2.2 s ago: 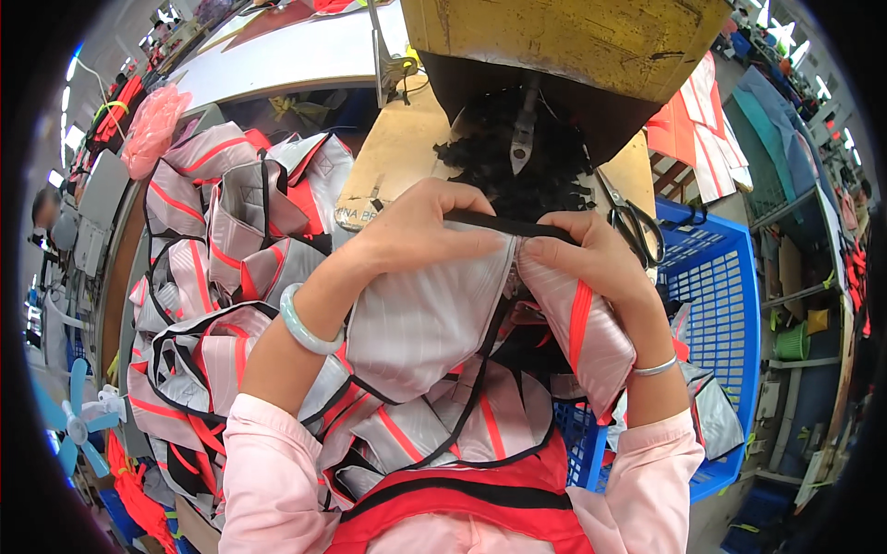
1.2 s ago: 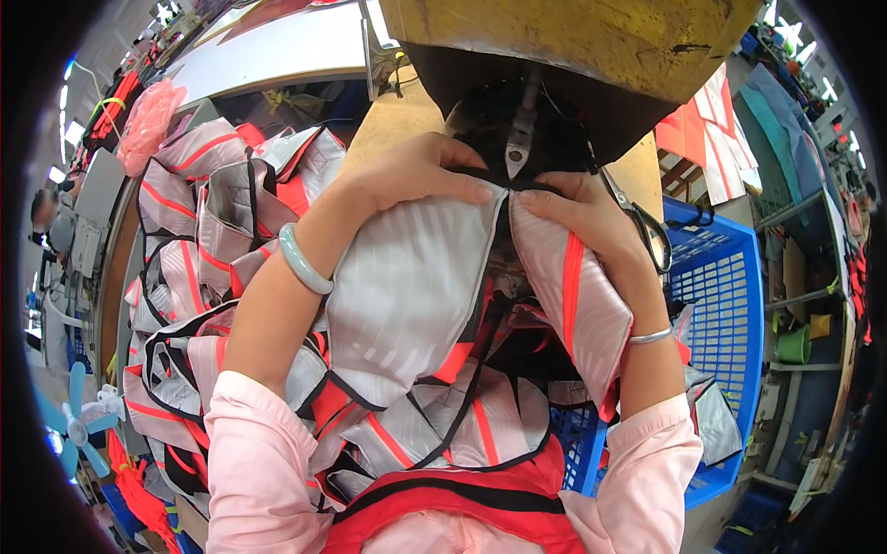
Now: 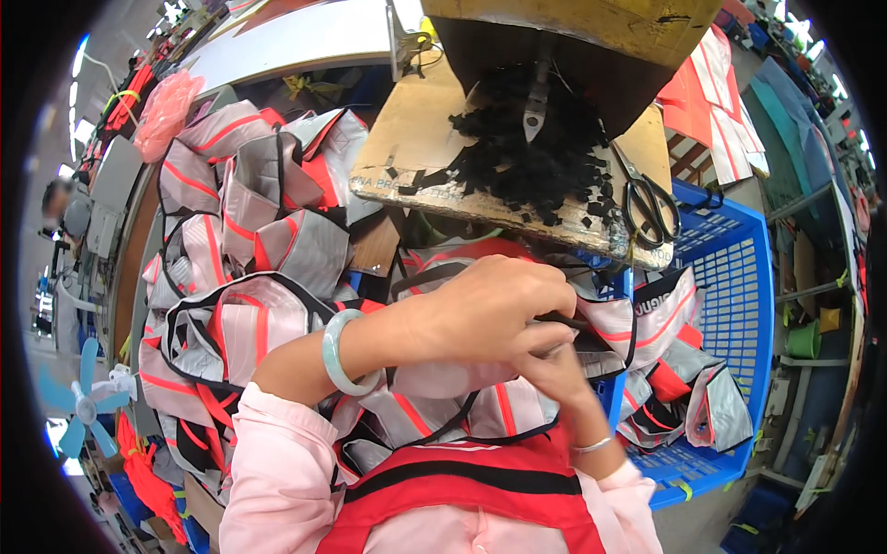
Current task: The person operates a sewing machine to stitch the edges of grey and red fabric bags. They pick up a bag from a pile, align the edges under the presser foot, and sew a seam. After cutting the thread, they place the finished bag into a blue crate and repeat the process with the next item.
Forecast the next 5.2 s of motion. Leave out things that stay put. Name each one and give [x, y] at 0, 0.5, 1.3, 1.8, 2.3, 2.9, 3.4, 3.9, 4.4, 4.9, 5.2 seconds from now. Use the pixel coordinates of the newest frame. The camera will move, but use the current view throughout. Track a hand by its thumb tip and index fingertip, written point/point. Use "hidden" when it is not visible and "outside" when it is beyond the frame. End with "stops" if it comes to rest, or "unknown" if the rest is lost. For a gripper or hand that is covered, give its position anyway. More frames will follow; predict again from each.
black-handled scissors: [644, 202] [644, 202] [644, 202] [644, 202] [644, 202] [644, 202] [651, 207] [534, 326] [540, 319] [646, 191] [642, 189]
grey and red fabric panel: [457, 371] [534, 333] [491, 308] [463, 272] [465, 263] [605, 325] stops
grey and red fabric panel: hidden [455, 352] [448, 265] [441, 200] [443, 189] [440, 260] [472, 331] [476, 348] [478, 345] [469, 270] [470, 255]
left hand: [564, 337]/[560, 320] [513, 293]/[514, 283] [496, 219]/[496, 206] [496, 165]/[486, 159] [498, 153]/[491, 149] [464, 199]/[464, 191] [494, 249]/[496, 231] [511, 253]/[511, 243] [510, 251]/[508, 242] [498, 145]/[496, 134] [502, 142]/[496, 136]
right hand: [502, 360]/[507, 324] [598, 304]/[605, 273] [541, 229]/[545, 217] [530, 180]/[532, 180] [535, 170]/[536, 170] [612, 262]/[590, 244] [662, 231]/[672, 229] [507, 359]/[548, 310] [523, 341]/[550, 328] [648, 206]/[665, 202] [644, 204]/[662, 199]

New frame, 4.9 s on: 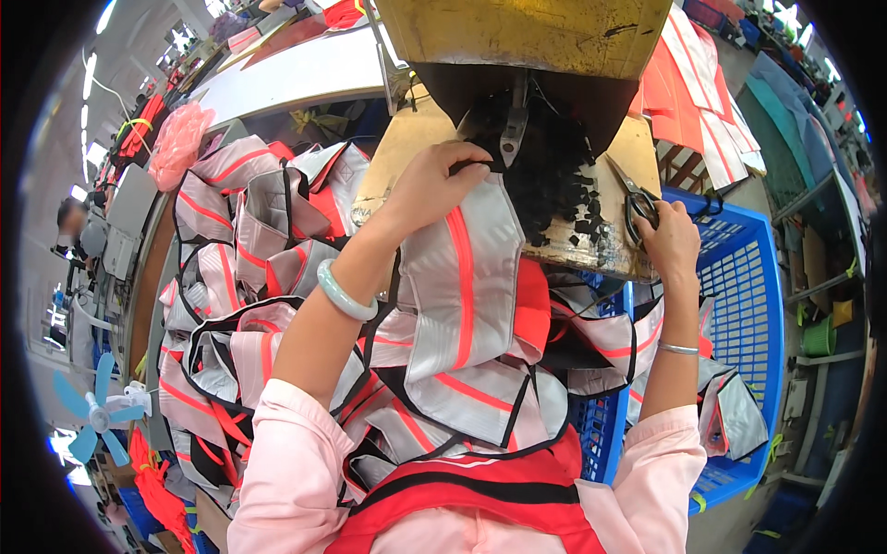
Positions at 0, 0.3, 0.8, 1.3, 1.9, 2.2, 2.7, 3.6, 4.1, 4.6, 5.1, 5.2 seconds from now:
grey and red fabric panel: [462, 291] [463, 277] [456, 383] [491, 374] [489, 329] [481, 319] [471, 285] [474, 281] hidden hidden hidden hidden
grey and red fabric panel: hidden hidden hidden hidden [475, 289] [456, 274] [447, 227] [444, 220] [501, 382] [543, 380] [545, 308] [546, 299]
grey and red fabric panel: hidden hidden hidden hidden hidden hidden hidden hidden [422, 348] [476, 327] [451, 264] [450, 257]
left hand: [482, 171]/[482, 161] [487, 168]/[484, 163] [549, 278]/[554, 266] [505, 333]/[518, 296] [492, 247]/[498, 227] [495, 238]/[497, 222] [494, 197]/[490, 187] [485, 191]/[478, 178] [561, 304]/[554, 295] [474, 301]/[474, 293] [471, 187]/[466, 198] [471, 179]/[466, 192]
right hand: [641, 219]/[658, 213] [637, 217]/[655, 210] [459, 339]/[455, 318] [539, 297]/[546, 295] [534, 263]/[554, 242] [529, 244]/[539, 229] [523, 202]/[528, 195] [555, 203]/[558, 194] [494, 344]/[491, 326] [549, 305]/[550, 293] [526, 200]/[529, 201] [526, 194]/[527, 196]

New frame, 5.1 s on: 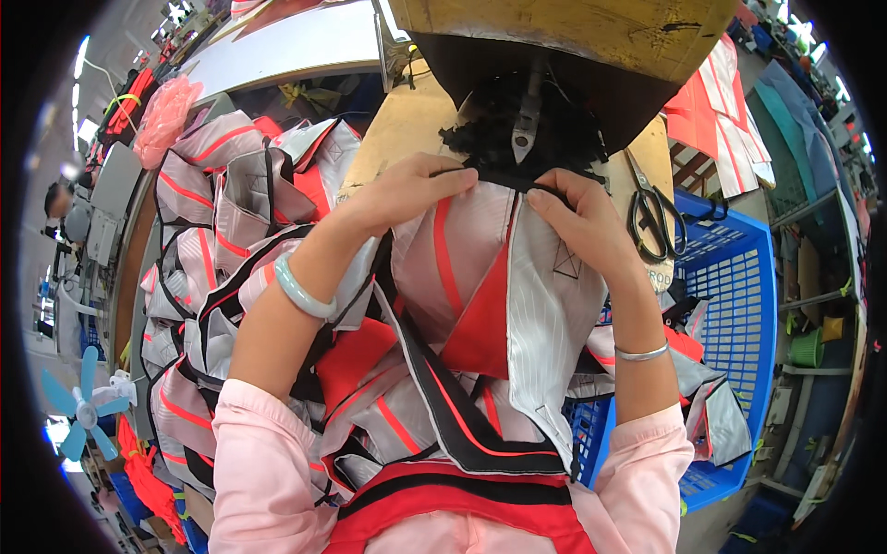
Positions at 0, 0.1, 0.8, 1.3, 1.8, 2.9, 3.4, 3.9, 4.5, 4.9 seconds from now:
grey and red fabric panel: [547, 319] [549, 308] [559, 305] hidden hidden hidden hidden hidden hidden hidden
grey and red fabric panel: [446, 263] [446, 255] [447, 250] [546, 390] [547, 397] [557, 330] [556, 299] [559, 290] [691, 401] [662, 435]
grey and red fabric panel: hidden hidden hidden hidden hidden [406, 341] [411, 281] [417, 271] [417, 388] [435, 420]
left hand: [474, 179]/[466, 189] [473, 170]/[466, 182] [471, 170]/[462, 181] [577, 304]/[564, 305] [420, 368]/[422, 330] [482, 243]/[479, 241] [482, 166]/[478, 174] [481, 149]/[476, 158] [447, 346]/[457, 332] [510, 353]/[505, 330]
right hand: [535, 199]/[537, 198] [535, 191]/[534, 192] [558, 191]/[557, 192] [500, 349]/[496, 307] [506, 378]/[525, 359] [556, 271]/[550, 261] [539, 190]/[542, 192] [542, 175]/[542, 175] [850, 396]/[854, 385] [422, 371]/[435, 345]

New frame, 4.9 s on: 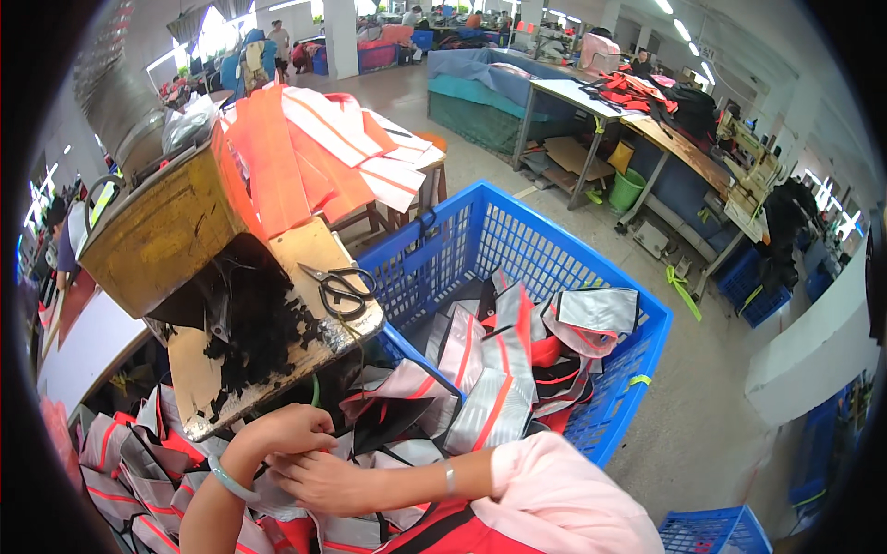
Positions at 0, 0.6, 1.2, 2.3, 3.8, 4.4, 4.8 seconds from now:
grey and red fabric panel: [340, 519] [339, 519] [311, 424] [295, 396] hidden hidden hidden
grey and red fabric panel: hidden hidden [272, 448] [257, 413] [344, 471] [352, 471] [352, 439]
grey and red fabric panel: hidden hidden [256, 513] [256, 513] [259, 502] [311, 522] [289, 468]
left hand: [336, 446]/[328, 436] [317, 490]/[311, 475] [256, 396]/[256, 385] [235, 355]/[241, 356] [323, 401]/[324, 406] [304, 507]/[300, 478] [273, 440]/[262, 430]
right hand: [294, 495]/[281, 473] [320, 476]/[322, 463] [283, 377]/[287, 367] [258, 346]/[263, 345] [305, 451]/[268, 433] [328, 449]/[317, 439] [292, 395]/[297, 389]

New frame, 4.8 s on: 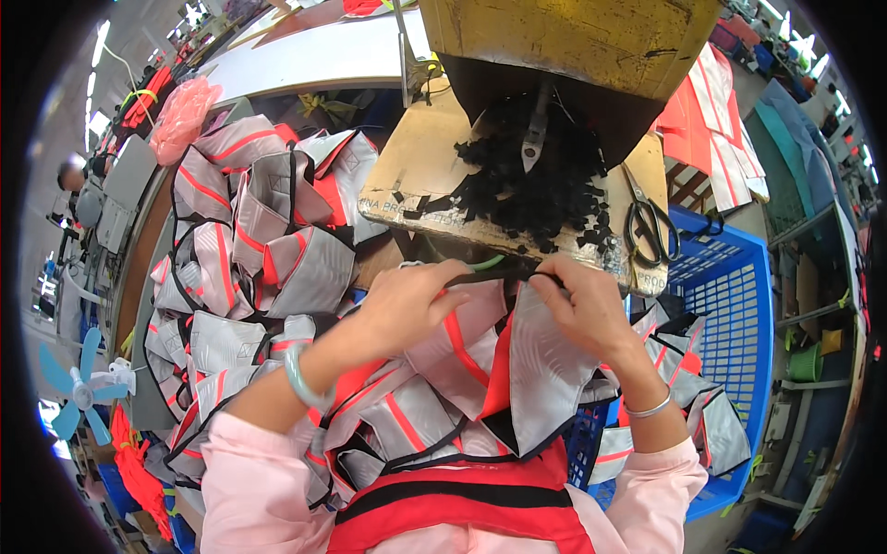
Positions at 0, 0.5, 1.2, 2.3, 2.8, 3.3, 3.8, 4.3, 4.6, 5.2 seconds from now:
grey and red fabric panel: [543, 367] [529, 336] [527, 300] [552, 316] [552, 316] hidden hidden hidden hidden hidden
grey and red fabric panel: [457, 339] [427, 291] [422, 250] [426, 280] [426, 258] [433, 254] [415, 330] [468, 389] [517, 360] [525, 313]
grey and red fabric panel: hidden hidden hidden hidden hidden hidden hidden hidden [443, 333] [457, 290]
left hand: [466, 297]/[462, 274] [471, 217]/[458, 207] [480, 167]/[460, 169] [480, 207]/[469, 208] [487, 184]/[479, 190] [487, 180]/[479, 186] [541, 293]/[514, 284] [433, 375]/[471, 335] [464, 288]/[469, 271] [494, 246]/[508, 227]
right hand: [539, 281]/[545, 277] [551, 226]/[548, 225] [546, 181]/[542, 193] [534, 208]/[534, 216] [534, 188]/[531, 190] [555, 180]/[549, 182] [440, 316]/[448, 258] [486, 358]/[503, 346] [532, 325]/[547, 299] [524, 265]/[534, 247]

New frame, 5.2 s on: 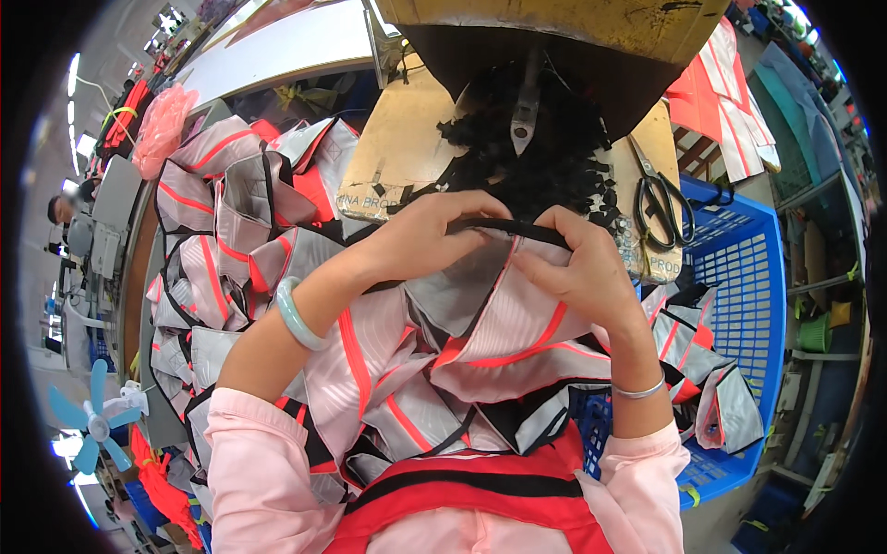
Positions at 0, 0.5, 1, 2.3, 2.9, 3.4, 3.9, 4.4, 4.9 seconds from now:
grey and red fabric panel: [527, 319] [529, 304] [520, 282] hidden hidden hidden hidden hidden hidden
grey and red fabric panel: [450, 291] [453, 264] [457, 229] [464, 361] [480, 406] [529, 391] [547, 325] [549, 293] [569, 321]
grey and red fabric panel: [351, 360] [351, 360] [351, 360] [351, 360] [391, 373] [429, 337] [431, 271] [427, 259] [406, 252]
left hand: [489, 240]/[504, 216] [504, 207]/[501, 201] [501, 175]/[497, 177] [526, 272]/[529, 255] [563, 282]/[563, 282] [466, 294]/[456, 262] [470, 194]/[458, 165] [476, 169]/[459, 143] [431, 166]/[422, 162]
right hand: [524, 259]/[535, 236] [534, 218]/[540, 212] [530, 189]/[533, 189] [497, 362]/[485, 318] [484, 313]/[474, 293] [566, 277]/[565, 273] [551, 188]/[551, 188] [552, 165]/[553, 168] [606, 183]/[606, 185]

